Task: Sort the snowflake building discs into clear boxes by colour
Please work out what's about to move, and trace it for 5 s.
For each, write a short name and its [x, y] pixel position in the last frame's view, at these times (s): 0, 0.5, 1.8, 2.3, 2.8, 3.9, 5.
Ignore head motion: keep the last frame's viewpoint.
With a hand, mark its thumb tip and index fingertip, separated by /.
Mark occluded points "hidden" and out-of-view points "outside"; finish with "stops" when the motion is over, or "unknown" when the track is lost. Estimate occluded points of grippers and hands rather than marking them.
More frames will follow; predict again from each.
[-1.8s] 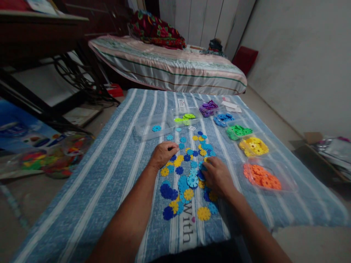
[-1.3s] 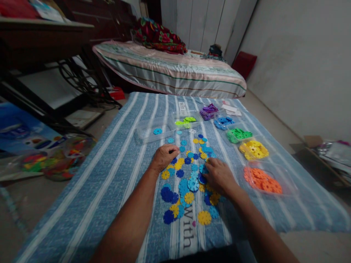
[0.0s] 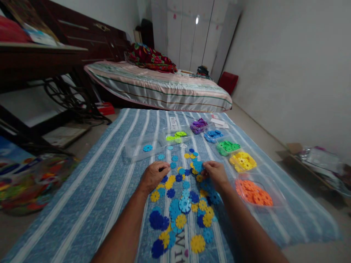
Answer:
light blue snowflake disc: hidden hidden hidden hidden [210, 134] [141, 151] [141, 151]
right hand: [203, 160]/[204, 166] [203, 151]/[203, 154] [217, 131]/[214, 132] unknown

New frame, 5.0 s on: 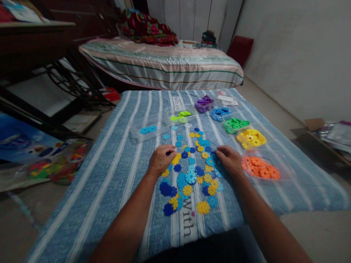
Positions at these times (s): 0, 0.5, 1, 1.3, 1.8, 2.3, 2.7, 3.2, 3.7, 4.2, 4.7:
light blue snowflake disc: [191, 178] [191, 180] hidden hidden hidden [179, 162] [169, 152] [156, 138] [139, 137] stops
left hand: [176, 152]/[176, 154] [191, 179]/[188, 158] [179, 160]/[179, 156] [178, 159]/[179, 157] [179, 161]/[179, 157] [180, 166]/[179, 158] [176, 161]/[173, 163] [153, 134]/[151, 138] [159, 144]/[158, 146] [155, 142]/[147, 133] [155, 140]/[151, 134]

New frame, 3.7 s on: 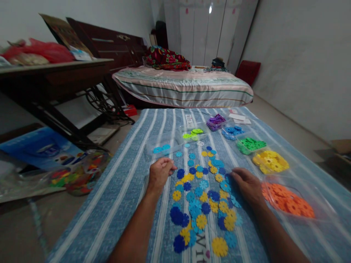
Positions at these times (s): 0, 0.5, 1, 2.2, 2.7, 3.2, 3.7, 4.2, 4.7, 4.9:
small clear plastic piece: [201, 144] [201, 144] [201, 144] [201, 144] [201, 144] [201, 144] [201, 144] [198, 143] [194, 160] [190, 174]
left hand: [174, 162]/[172, 163] [170, 158]/[162, 149] [170, 157]/[167, 150] [168, 146]/[172, 145] [179, 164]/[181, 167] [179, 167]/[182, 169] [178, 166]/[181, 168] [178, 166]/[181, 168] [181, 169]/[182, 163] [188, 172]/[189, 168]
right hand: [231, 173]/[231, 172] [231, 173]/[231, 172] [230, 172]/[229, 172] [229, 172]/[227, 171] [230, 172]/[228, 171] [230, 172]/[228, 171] [224, 165]/[220, 165] [201, 147]/[199, 147] [204, 155]/[201, 156] [197, 173]/[193, 173]

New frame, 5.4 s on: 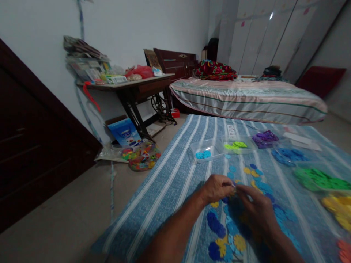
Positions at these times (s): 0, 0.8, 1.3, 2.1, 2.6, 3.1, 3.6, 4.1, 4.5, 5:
left hand: [234, 190]/[236, 192] [134, 159]/[134, 160] [177, 150]/[177, 150] [228, 188]/[229, 187] [226, 187]/[228, 186] [225, 187]/[228, 186] [221, 182]/[226, 184] stops
right hand: [239, 191]/[234, 189] [245, 200]/[240, 196] [250, 198]/[245, 194] [281, 201]/[275, 197] [279, 199]/[272, 200] [291, 200]/[286, 201] [288, 222]/[283, 218] [275, 236]/[273, 223] [272, 234]/[270, 224] [277, 228]/[273, 232]

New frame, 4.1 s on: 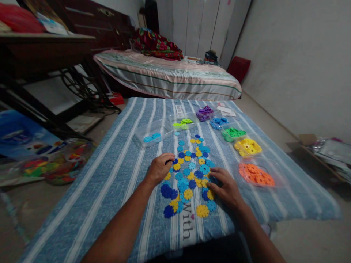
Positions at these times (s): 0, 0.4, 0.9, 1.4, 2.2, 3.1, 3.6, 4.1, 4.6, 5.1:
light blue snowflake disc: hidden hidden hidden hidden hidden [157, 136] [148, 139] stops
left hand: [170, 162]/[176, 162] [170, 162]/[175, 162] [169, 161]/[175, 161] [166, 161]/[171, 160] [170, 159]/[172, 159] [156, 139]/[155, 140] [167, 156]/[166, 158] [167, 169]/[170, 168] [168, 171]/[166, 171] [170, 164]/[166, 166]
right hand: [209, 183]/[207, 175] [208, 183]/[207, 176] [210, 177]/[209, 181] [203, 172]/[203, 164] [204, 168]/[205, 173] [216, 173]/[214, 173] [216, 173]/[213, 173] [215, 173]/[213, 174] [214, 173]/[212, 174] [204, 182]/[204, 176]

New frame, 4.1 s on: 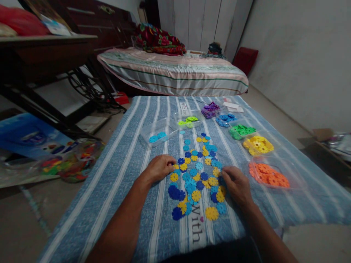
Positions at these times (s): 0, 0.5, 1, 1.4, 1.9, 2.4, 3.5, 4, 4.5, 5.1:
yellow snowflake disc: hidden hidden [212, 178] [213, 176] [214, 176] [242, 150] hidden hidden hidden hidden
yellow snowflake disc: hidden hidden hidden hidden hidden [215, 174] hidden [216, 173] [216, 175] [262, 147]
left hand: [174, 168]/[176, 168] [175, 171]/[173, 171] [177, 164]/[172, 166] stops
right hand: [224, 173]/[221, 173] [223, 173]/[221, 174] [212, 183]/[212, 176] [213, 180]/[212, 174] [217, 176]/[215, 177] [241, 149]/[240, 151] [211, 177]/[207, 173] [216, 177]/[214, 173] [215, 179]/[214, 177] [257, 143]/[254, 144]

